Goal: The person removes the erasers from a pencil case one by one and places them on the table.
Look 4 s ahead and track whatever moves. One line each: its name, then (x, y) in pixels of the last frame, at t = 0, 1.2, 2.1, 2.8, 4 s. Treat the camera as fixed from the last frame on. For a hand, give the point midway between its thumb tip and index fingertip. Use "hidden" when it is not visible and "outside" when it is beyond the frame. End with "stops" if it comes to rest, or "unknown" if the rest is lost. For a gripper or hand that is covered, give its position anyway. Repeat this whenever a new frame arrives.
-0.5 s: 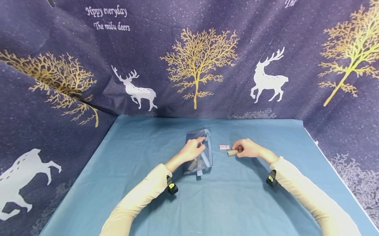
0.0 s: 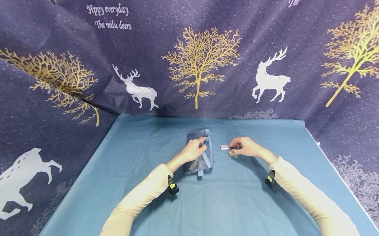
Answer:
right hand: (231, 150) (224, 149) (222, 150) (218, 151) (210, 152)

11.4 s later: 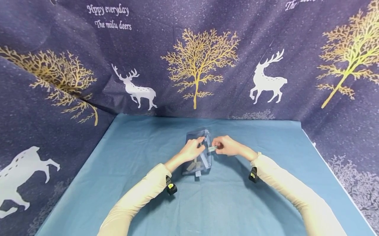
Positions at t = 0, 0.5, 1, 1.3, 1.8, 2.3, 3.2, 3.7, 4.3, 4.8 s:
pale green eraser: (212, 149) (213, 149) (214, 148) (215, 148) (216, 146) (219, 145) (220, 145) (222, 145) (224, 143) (224, 142)
right hand: (214, 150) (216, 149) (217, 149) (217, 149) (218, 148) (219, 146) (221, 145) (223, 145) stops

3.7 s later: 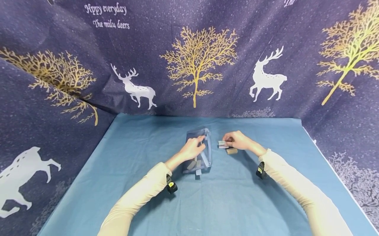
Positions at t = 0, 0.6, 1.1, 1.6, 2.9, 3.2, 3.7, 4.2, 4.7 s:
right hand: (223, 143) (225, 142) (225, 141) (227, 141) (207, 145) (204, 148) (201, 150) stops

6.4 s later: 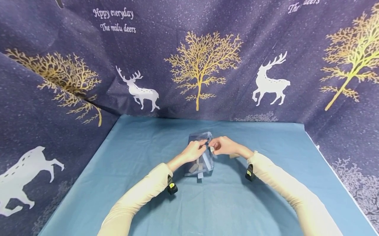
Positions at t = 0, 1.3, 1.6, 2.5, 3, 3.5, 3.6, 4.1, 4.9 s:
beige eraser: (212, 149) (219, 149) (220, 148) (225, 146) (229, 145) (232, 144) (233, 144) (238, 144) (244, 144)
right hand: (211, 150) (218, 149) (219, 149) (224, 147) (228, 146) (230, 145) (231, 145) (235, 145) (242, 146)

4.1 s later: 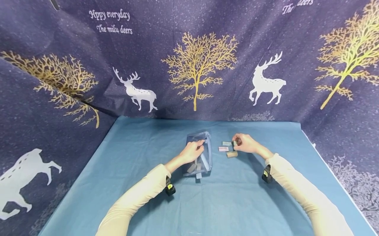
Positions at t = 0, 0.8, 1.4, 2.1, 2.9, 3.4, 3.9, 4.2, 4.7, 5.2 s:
right hand: (233, 144) (239, 145) (239, 146) (235, 138) (226, 141) (223, 143) (219, 144) (216, 145) (213, 146) (209, 149)

